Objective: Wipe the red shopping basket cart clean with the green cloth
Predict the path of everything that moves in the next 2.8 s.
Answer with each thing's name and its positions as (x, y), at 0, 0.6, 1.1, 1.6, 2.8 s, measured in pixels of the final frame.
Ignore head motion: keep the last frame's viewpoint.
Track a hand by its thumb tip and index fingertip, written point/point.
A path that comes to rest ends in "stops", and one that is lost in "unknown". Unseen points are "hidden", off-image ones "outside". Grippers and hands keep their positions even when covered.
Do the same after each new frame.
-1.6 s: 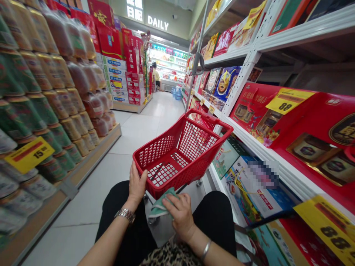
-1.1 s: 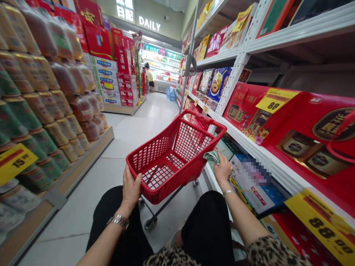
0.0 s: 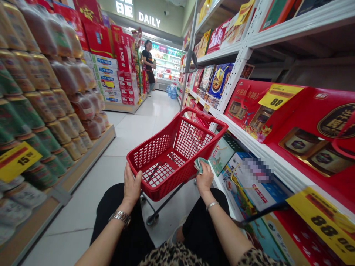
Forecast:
green cloth: (200, 164) (177, 186) (211, 162) (209, 161) (200, 168)
left hand: (136, 172)/(124, 163) (136, 172)/(124, 163) (137, 172)/(124, 164) (138, 173)/(125, 164) (143, 170)/(130, 164)
right hand: (197, 175)/(195, 163) (178, 200)/(170, 185) (212, 171)/(211, 160) (203, 171)/(204, 162) (202, 177)/(200, 165)

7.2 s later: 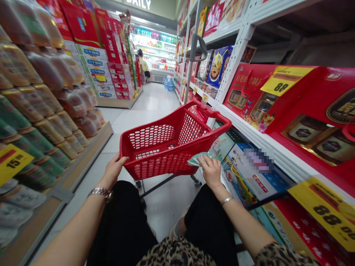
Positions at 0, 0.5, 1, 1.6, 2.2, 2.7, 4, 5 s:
red shopping basket cart: (171, 148) (172, 148) (172, 147) (171, 147) (172, 147) (169, 149) (166, 150) (162, 152)
green cloth: (199, 159) (191, 155) (214, 147) (204, 154) (210, 150) (221, 129) (217, 134) (229, 140)
right hand: (201, 168)/(192, 160) (194, 163)/(187, 156) (217, 158)/(213, 146) (205, 166)/(199, 155) (215, 160)/(208, 149) (226, 139)/(220, 129) (224, 142)/(217, 133) (230, 154)/(227, 139)

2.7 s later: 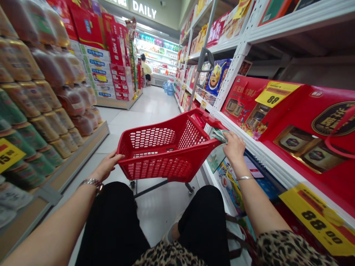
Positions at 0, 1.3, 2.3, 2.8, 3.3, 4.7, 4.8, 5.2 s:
red shopping basket cart: (168, 151) (163, 153) (160, 154) (161, 152) (159, 149) stops
green cloth: (219, 135) (214, 140) (225, 146) (197, 158) (175, 177) (205, 155) (207, 153) (199, 155)
left hand: (121, 157)/(122, 153) (107, 148)/(107, 149) (160, 156)/(162, 158) (155, 153)/(157, 156) (148, 150)/(151, 154) (139, 150)/(137, 155) (141, 150)/(142, 152) (165, 155)/(167, 159)
right hand: (222, 145)/(217, 135) (221, 148)/(214, 138) (226, 159)/(223, 145) (195, 171)/(187, 162) (174, 185)/(166, 181) (217, 168)/(203, 154) (217, 166)/(204, 152) (212, 169)/(198, 156)

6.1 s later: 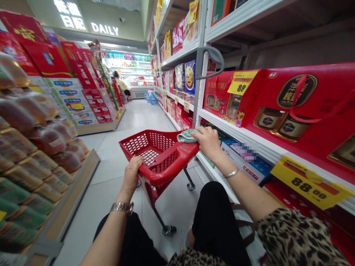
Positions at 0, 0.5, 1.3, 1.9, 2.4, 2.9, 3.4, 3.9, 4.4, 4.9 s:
red shopping basket cart: (159, 159) (169, 157) (163, 158) (157, 162) (156, 161) (156, 163) (153, 163) (152, 161) (150, 164) (153, 161)
green cloth: (187, 136) (199, 136) (165, 169) (199, 150) (185, 141) (182, 144) (181, 146) (141, 160) (169, 145) (181, 144)
left hand: (135, 163)/(139, 171) (137, 157)/(142, 164) (128, 158)/(130, 161) (119, 159)/(120, 159) (118, 155)/(120, 159) (113, 170)/(124, 169) (111, 166)/(117, 173) (108, 169)/(113, 180) (102, 168)/(113, 172) (101, 162)/(111, 167)
right hand: (194, 140)/(184, 137) (207, 143)/(197, 136) (163, 183)/(156, 185) (205, 155)/(195, 152) (194, 149)/(181, 141) (190, 151)/(179, 144) (187, 157)/(176, 149) (132, 173)/(128, 170) (174, 150)/(165, 147) (185, 145)/(176, 145)

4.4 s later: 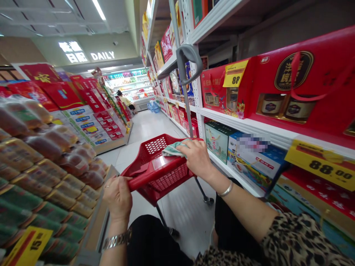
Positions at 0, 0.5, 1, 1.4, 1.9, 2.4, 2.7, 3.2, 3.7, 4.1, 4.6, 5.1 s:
red shopping basket cart: (161, 170) (163, 166) (156, 165) (160, 162) (168, 165) (167, 163) (168, 166) (164, 169) (166, 166) stops
green cloth: (174, 149) (186, 145) (174, 157) (170, 170) (192, 162) (172, 176) (184, 169) (171, 143) (185, 161) (169, 182) (182, 180) (185, 153)
left hand: (118, 181)/(129, 183) (117, 175)/(127, 178) (120, 175)/(116, 167) (138, 177)/(144, 171) (133, 172)/(140, 169) (130, 172)/(139, 169) (132, 172)/(140, 168) (130, 173)/(138, 170) (129, 172)/(136, 170) (127, 172)/(135, 170) (124, 172)/(131, 170) (124, 172)/(130, 171)
right hand: (180, 153)/(171, 152) (190, 146)/(182, 147) (173, 164)/(166, 165) (178, 177)/(165, 176) (205, 170)/(189, 163) (183, 180)/(171, 179) (198, 171)/(183, 170) (183, 153)/(168, 145) (195, 174)/(180, 167) (188, 182)/(173, 181) (187, 183)/(178, 185) (189, 161)/(177, 154)

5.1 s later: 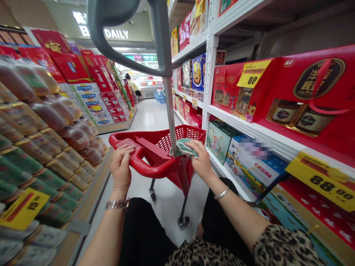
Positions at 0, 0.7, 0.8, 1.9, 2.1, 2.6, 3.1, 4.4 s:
green cloth: (186, 147) (187, 153) (185, 159) (171, 167) (179, 178) (180, 151) (178, 147) (175, 153)
left hand: (123, 154)/(130, 155) (123, 155)/(130, 156) (123, 155)/(129, 156) (121, 156)/(128, 155) (120, 156)/(127, 156) (121, 156)/(127, 156) (118, 153)/(123, 153) (129, 167)/(129, 166)
right hand: (189, 156)/(179, 146) (190, 163)/(183, 154) (186, 172)/(179, 163) (177, 177)/(165, 171) (182, 183)/(173, 181) (182, 158)/(170, 149) (183, 149)/(175, 148) (183, 157)/(175, 155)

